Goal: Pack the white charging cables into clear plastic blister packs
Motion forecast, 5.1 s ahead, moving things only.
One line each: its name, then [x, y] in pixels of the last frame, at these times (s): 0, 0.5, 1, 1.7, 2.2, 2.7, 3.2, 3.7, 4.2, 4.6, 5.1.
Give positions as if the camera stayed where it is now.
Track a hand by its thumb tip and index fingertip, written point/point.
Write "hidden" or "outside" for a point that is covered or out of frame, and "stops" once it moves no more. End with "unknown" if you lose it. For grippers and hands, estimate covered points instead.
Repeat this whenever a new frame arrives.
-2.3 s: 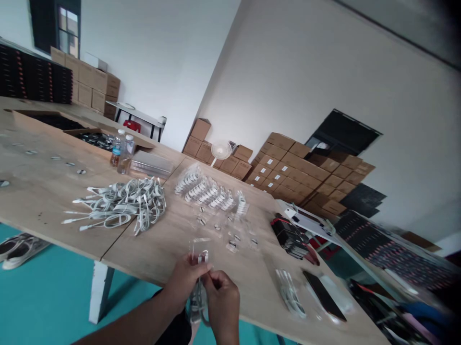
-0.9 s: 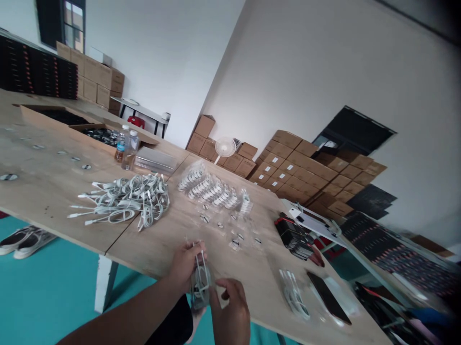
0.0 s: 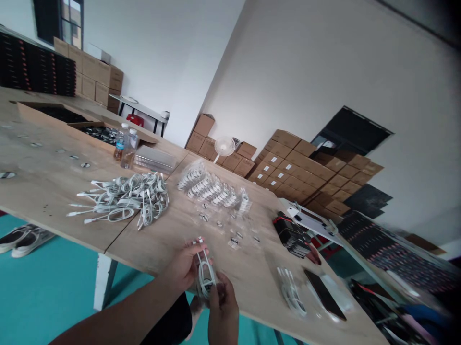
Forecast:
coiled white charging cable: [205, 275] [203, 293] [211, 283] [214, 281] [283, 288] [295, 291] [292, 286] [297, 289] [303, 294] stops
clear plastic blister pack: [205, 274] [204, 286] [211, 281] [213, 279] [283, 287] [295, 291] [292, 286] [296, 289] [302, 293] stops
coiled white charging cable: hidden hidden hidden hidden hidden hidden hidden hidden [152, 208] [209, 261] [222, 286]
left hand: [206, 243]/[201, 239] [216, 260]/[212, 255] [215, 263]/[216, 243] [215, 260]/[212, 243] [195, 249]/[195, 231] [187, 252]/[193, 246] [187, 251]/[194, 249] [172, 231]/[180, 227] [155, 221]/[156, 225] [194, 289]/[192, 289] [214, 286]/[217, 297]
right hand: [212, 282]/[214, 273] [210, 277]/[212, 265] [210, 283]/[207, 268] [205, 286]/[223, 270] [270, 292]/[287, 284] [296, 299]/[302, 288] [293, 289]/[303, 281] unknown

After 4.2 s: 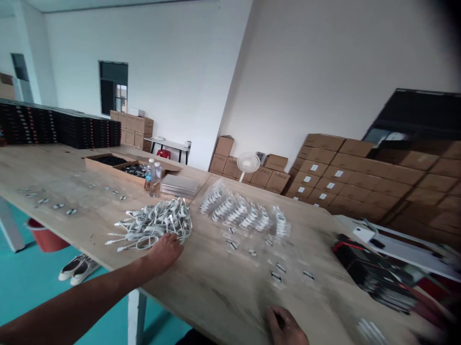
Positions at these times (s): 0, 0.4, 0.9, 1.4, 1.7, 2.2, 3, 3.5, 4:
coiled white charging cable: [173, 236] [238, 304] [258, 344] outside [255, 330] [250, 335] outside [269, 341] [262, 335]
clear plastic blister pack: [231, 244] [231, 244] [231, 244] [231, 244] [231, 244] [231, 244] [230, 248] [231, 278] outside
left hand: [177, 250]/[178, 255] [222, 344]/[219, 344] [245, 342]/outside [242, 329]/outside [236, 313]/[224, 344] [244, 316]/outside [235, 265]/[242, 260] [241, 298]/[244, 304] [235, 295]/[227, 269]
right hand: [269, 307]/[267, 310] [236, 302]/[229, 285] [261, 317]/[250, 305] [281, 331]/[265, 324] [251, 329]/[240, 339] [254, 324]/[252, 322] outside/[281, 333] [268, 315]/[266, 316] [245, 320]/[253, 324]

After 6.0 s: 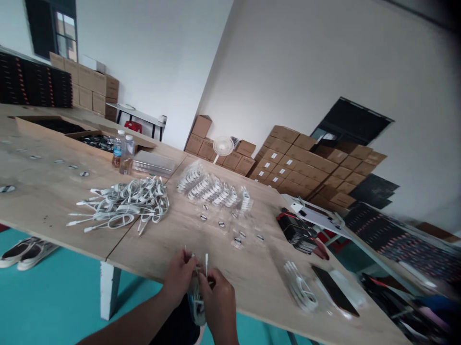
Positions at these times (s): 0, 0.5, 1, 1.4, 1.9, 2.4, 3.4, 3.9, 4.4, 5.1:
coiled white charging cable: [197, 295] [203, 285] [202, 290] [203, 289] [201, 290] [199, 282] [201, 291] [198, 291] [198, 286] [199, 273]
clear plastic blister pack: [197, 290] [200, 283] [200, 286] [201, 286] [200, 286] [198, 281] [201, 284] [200, 282] [201, 280] [201, 270]
left hand: [201, 255]/[196, 258] [205, 255]/[201, 250] [208, 259]/[206, 255] [210, 257]/[205, 250] [210, 260]/[207, 253] [206, 244]/[199, 248] [212, 256]/[206, 256] [214, 258]/[209, 258] [212, 249]/[207, 248] [206, 250]/[207, 243]
right hand: [201, 271]/[199, 280] [210, 266]/[204, 273] [207, 267]/[204, 277] [210, 268]/[208, 276] [212, 270]/[205, 274] [207, 277]/[208, 278] [207, 276]/[207, 266] [201, 276]/[204, 272] [202, 270]/[200, 265] [201, 276]/[203, 256]

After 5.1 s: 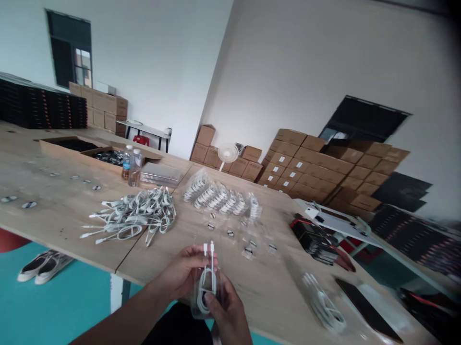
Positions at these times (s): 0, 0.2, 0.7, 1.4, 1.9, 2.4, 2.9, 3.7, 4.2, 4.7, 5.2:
coiled white charging cable: [207, 286] [204, 286] [199, 283] [206, 298] [207, 286] [209, 286] [315, 289] [305, 274] [327, 285] stops
clear plastic blister pack: [207, 281] [204, 281] [199, 279] [206, 294] [206, 282] [208, 283] [314, 288] [306, 275] [326, 284] stops
coiled white charging cable: hidden hidden hidden hidden hidden hidden hidden hidden [160, 212] [165, 210] [225, 279]
left hand: [212, 260]/[213, 253] [210, 257]/[210, 250] [209, 255]/[208, 246] [211, 266]/[211, 248] [209, 258]/[205, 243] [210, 258]/[204, 244] [195, 259]/[196, 242] [194, 266]/[200, 256] [168, 230]/[174, 226] [167, 214]/[167, 212] [207, 295]/[223, 294]
right hand: [209, 289]/[211, 267] [209, 290]/[209, 269] [206, 290]/[208, 270] [214, 277]/[214, 257] [218, 281]/[225, 263] [198, 291]/[218, 269] [293, 295]/[309, 281] [305, 281]/[307, 273] unknown

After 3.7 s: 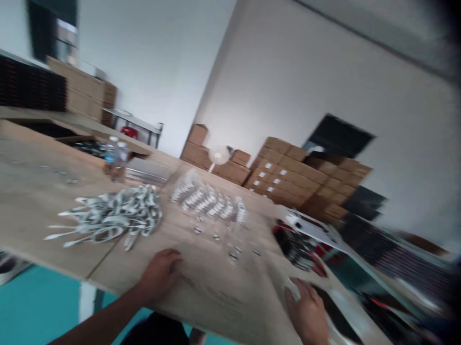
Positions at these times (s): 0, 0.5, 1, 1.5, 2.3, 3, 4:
coiled white charging cable: [294, 292] [302, 307] stops
clear plastic blister pack: [294, 292] [301, 306] stops
coiled white charging cable: hidden [144, 214] [150, 212] [210, 290] [214, 301] [216, 306] [205, 303]
left hand: [176, 273]/[184, 262] [152, 234]/[158, 229] [152, 217]/[152, 214] [189, 308]/[207, 307] [206, 322]/[205, 324] [202, 296]/[190, 320] [203, 292]/[191, 315]

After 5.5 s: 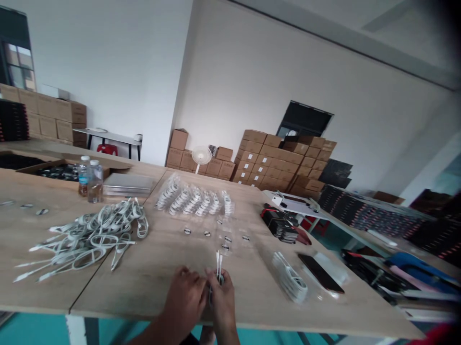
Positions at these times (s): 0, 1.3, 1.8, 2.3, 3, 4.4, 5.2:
coiled white charging cable: [218, 277] [191, 312] [189, 317] [187, 318] [184, 311] [186, 308] [188, 285]
clear plastic blister pack: [202, 286] [172, 306] [167, 308] [166, 312] [168, 309] [170, 305] [173, 288]
right hand: [212, 268]/[214, 273] [190, 285]/[191, 297] [187, 284]/[189, 297] [183, 284]/[185, 298] [187, 287]/[183, 290] [193, 279]/[189, 288] [189, 292]/[186, 303]

